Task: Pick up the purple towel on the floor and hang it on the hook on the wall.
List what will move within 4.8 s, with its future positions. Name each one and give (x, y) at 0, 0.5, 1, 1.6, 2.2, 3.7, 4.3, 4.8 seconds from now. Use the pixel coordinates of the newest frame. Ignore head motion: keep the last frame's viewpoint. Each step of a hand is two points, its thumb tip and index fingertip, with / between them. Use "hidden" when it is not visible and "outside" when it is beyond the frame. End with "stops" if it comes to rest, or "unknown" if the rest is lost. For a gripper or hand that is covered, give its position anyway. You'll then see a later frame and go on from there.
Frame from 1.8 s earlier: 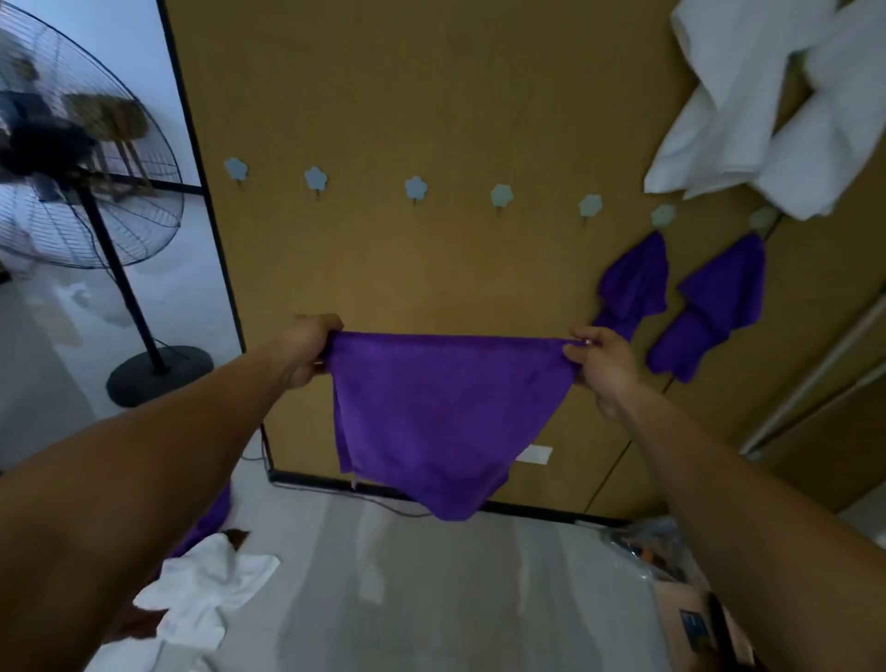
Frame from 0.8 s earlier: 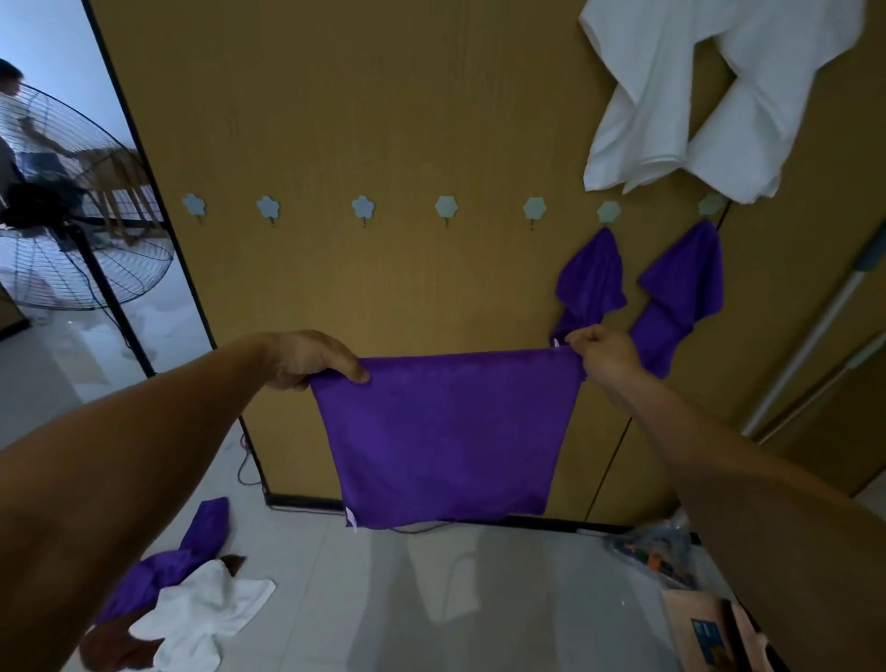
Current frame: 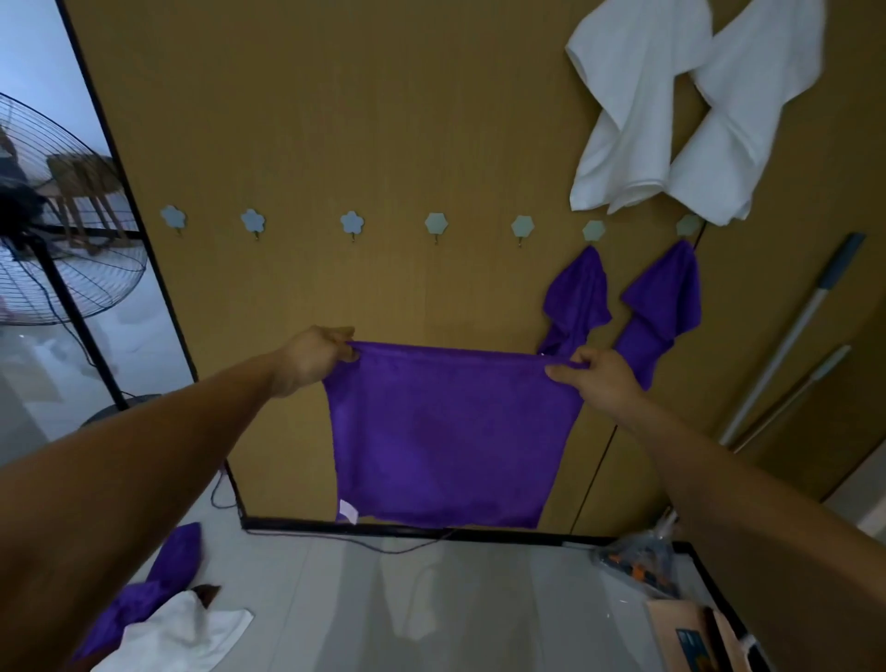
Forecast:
purple towel: (446, 435) (419, 429) (445, 399) (516, 327) (519, 278) (520, 288) stops
left hand: (351, 357)/(362, 351) (416, 332)/(410, 343) (444, 331)/(451, 335) (510, 284)/(500, 294) (505, 228)/(501, 235) (495, 312)/(498, 298) (488, 316)/(488, 312) (470, 317)/(463, 300)
right hand: (545, 371)/(569, 380) (500, 320)/(501, 330) (501, 336)/(500, 347) (534, 281)/(537, 284) (539, 235)/(544, 239) (528, 294)/(525, 294) (520, 312)/(523, 314) (543, 314)/(541, 304)

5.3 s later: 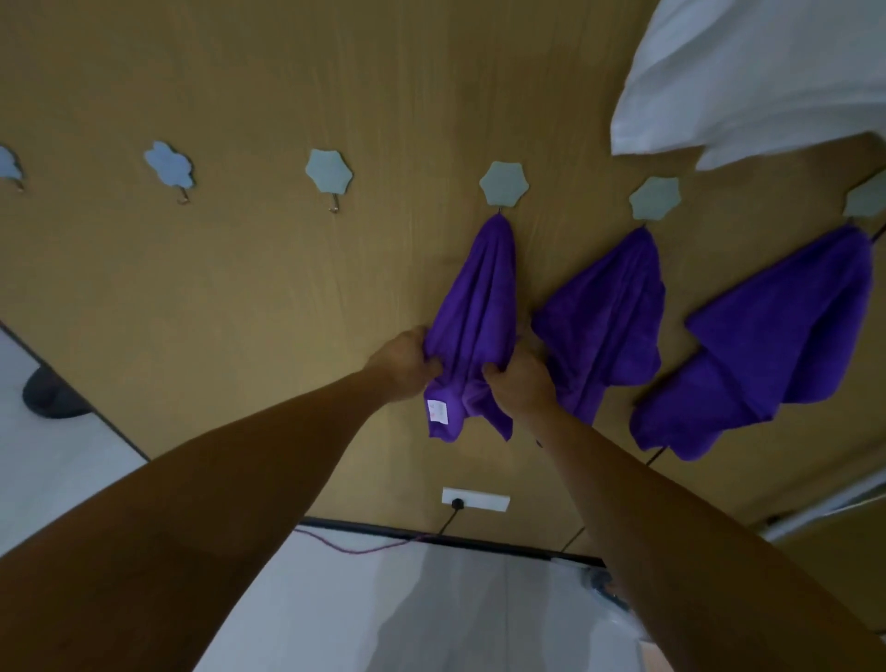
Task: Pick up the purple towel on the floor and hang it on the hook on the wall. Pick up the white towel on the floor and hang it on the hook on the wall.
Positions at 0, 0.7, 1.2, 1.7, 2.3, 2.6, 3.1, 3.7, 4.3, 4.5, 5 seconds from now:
purple towel: (472, 333) (430, 369) stops
left hand: (437, 361)/(436, 342) (16, 629)/(3, 582) outside outside outside outside outside outside outside outside outside
right hand: (491, 363)/(505, 354) (95, 604)/(150, 553) outside outside outside outside outside outside outside outside outside

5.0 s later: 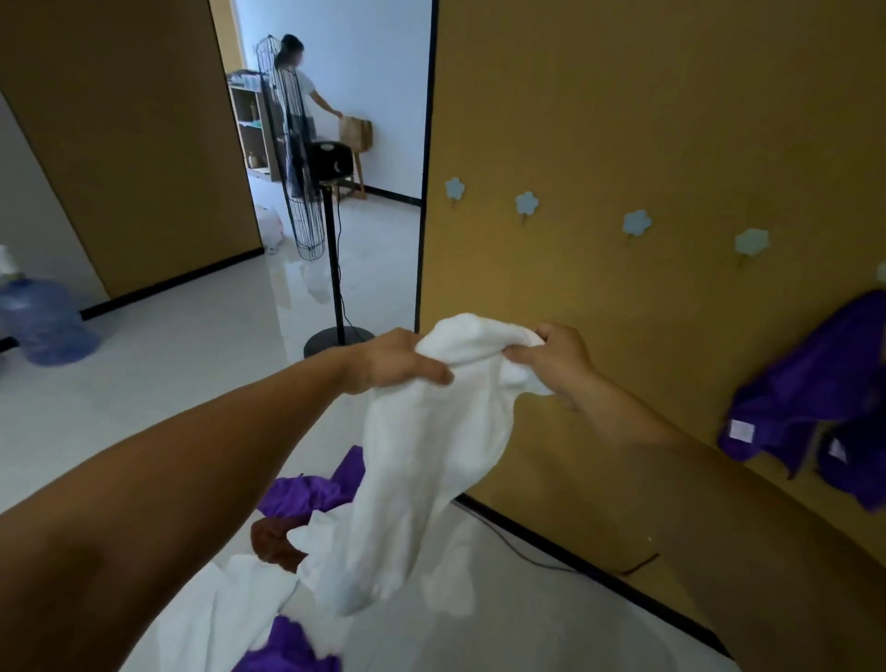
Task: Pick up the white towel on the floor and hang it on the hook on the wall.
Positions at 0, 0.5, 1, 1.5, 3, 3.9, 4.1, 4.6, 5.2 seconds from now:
white towel: (422, 443) (605, 439) (655, 502) (658, 440) (669, 418) (667, 398) (679, 413) (686, 437) (686, 411)
left hand: (451, 379)/(444, 370) (617, 325)/(599, 329) (646, 415)/(606, 395) (710, 327)/(709, 341) (582, 279)/(589, 282) (533, 273)/(534, 276) (535, 276)/(530, 272) (542, 285)/(546, 295) (543, 265)/(538, 273)
right hand: (503, 348)/(515, 349) (627, 387)/(609, 399) (758, 353)/(742, 359) (680, 373)/(686, 356) (825, 401)/(815, 401) (836, 352)/(822, 372) (848, 339)/(842, 370) (875, 340)/(861, 368) (878, 359)/(882, 364)

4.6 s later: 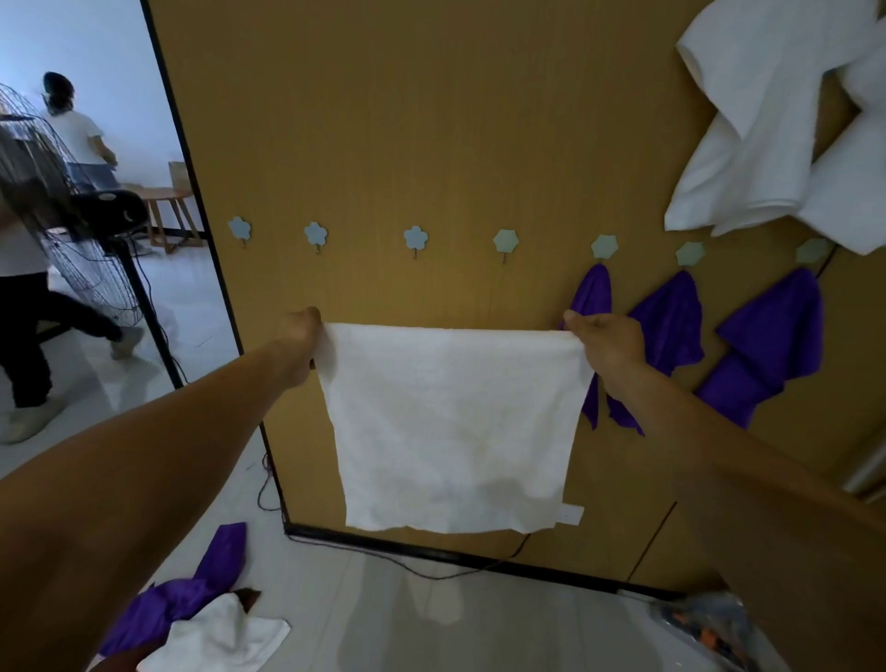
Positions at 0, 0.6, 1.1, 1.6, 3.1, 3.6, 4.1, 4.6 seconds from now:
white towel: (451, 427) (447, 404) (453, 403) (440, 461) (555, 363) (576, 328) (583, 215) (656, 102)
left hand: (308, 314)/(320, 322) (303, 296)/(308, 303) (382, 278)/(351, 292) (357, 312)/(349, 338) (548, 262)/(529, 284) (531, 222)/(521, 207) (625, 75)/(606, 95) outside
right hand: (563, 308)/(565, 332) (570, 324)/(578, 326) (546, 292)/(552, 303) (524, 353)/(534, 364) (654, 233)/(680, 252) (616, 210)/(625, 190) (672, 65)/(677, 76) outside

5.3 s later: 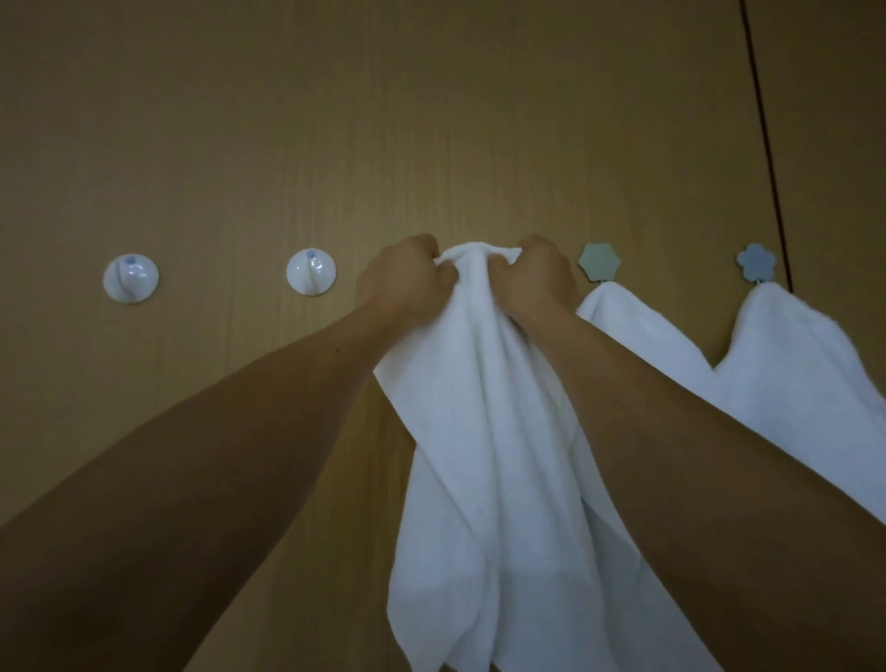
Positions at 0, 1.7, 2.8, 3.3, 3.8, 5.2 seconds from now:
white towel: (491, 457) (483, 469) (493, 446) (471, 632) stops
left hand: (445, 260)/(433, 268) (469, 330)/(453, 281) unknown
right hand: (498, 253)/(509, 261) (484, 309)/(481, 310) outside/(532, 647) outside unknown

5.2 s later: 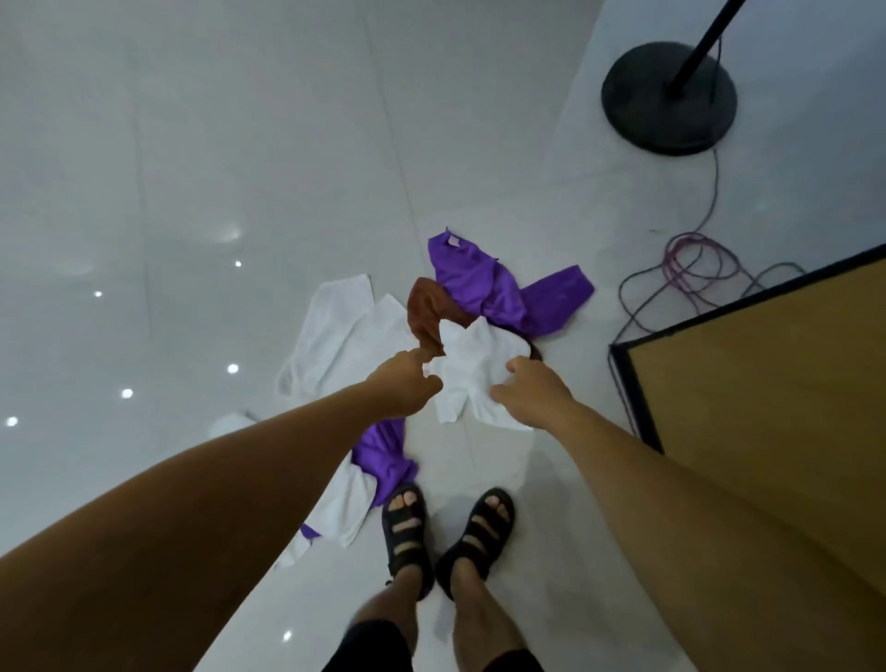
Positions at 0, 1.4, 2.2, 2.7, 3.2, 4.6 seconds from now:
white towel: (475, 369) (554, 381) outside hidden hidden hidden
left hand: (435, 381)/(427, 360) (542, 378)/(543, 348) unknown
right hand: (491, 389)/(509, 368) (555, 336)/(555, 321) unknown

